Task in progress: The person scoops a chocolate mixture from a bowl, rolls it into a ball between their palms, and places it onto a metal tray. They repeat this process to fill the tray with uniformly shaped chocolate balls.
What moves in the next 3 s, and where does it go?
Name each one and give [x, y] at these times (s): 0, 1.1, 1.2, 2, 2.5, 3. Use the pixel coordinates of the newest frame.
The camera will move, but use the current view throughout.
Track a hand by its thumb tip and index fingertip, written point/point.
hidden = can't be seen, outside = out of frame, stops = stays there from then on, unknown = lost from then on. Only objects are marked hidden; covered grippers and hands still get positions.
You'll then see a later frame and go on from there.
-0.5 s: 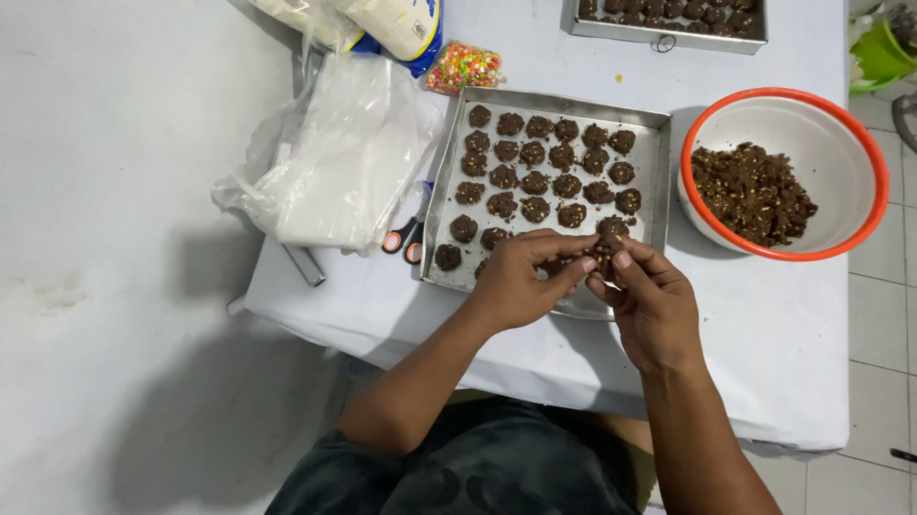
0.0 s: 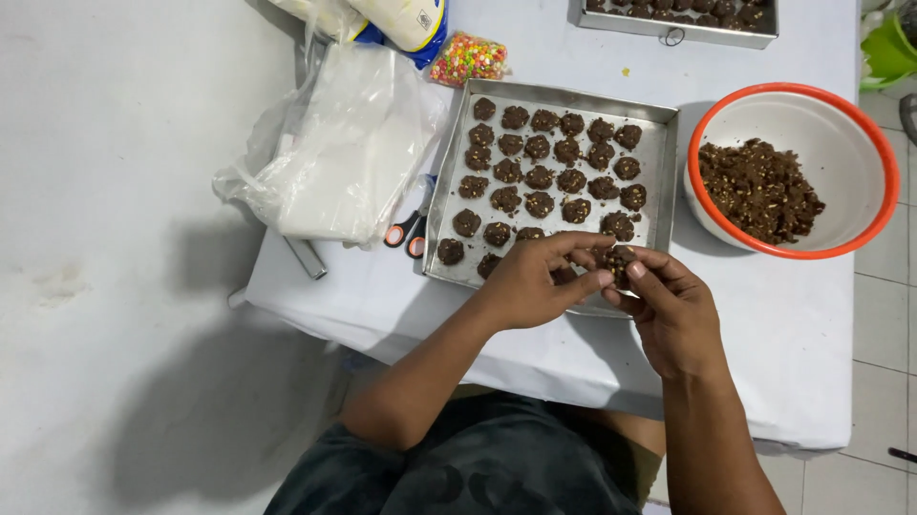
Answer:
left hand: [602, 277]/[610, 241] [614, 255]/[612, 229] [611, 254]/[611, 228] [611, 245]/[605, 227] [613, 262]/[606, 228] [604, 268]/[608, 255]
right hand: [633, 266]/[624, 253] [623, 279]/[630, 252] [624, 275]/[631, 253] [611, 268]/[629, 229] [594, 279]/[618, 230] [593, 281]/[611, 241]

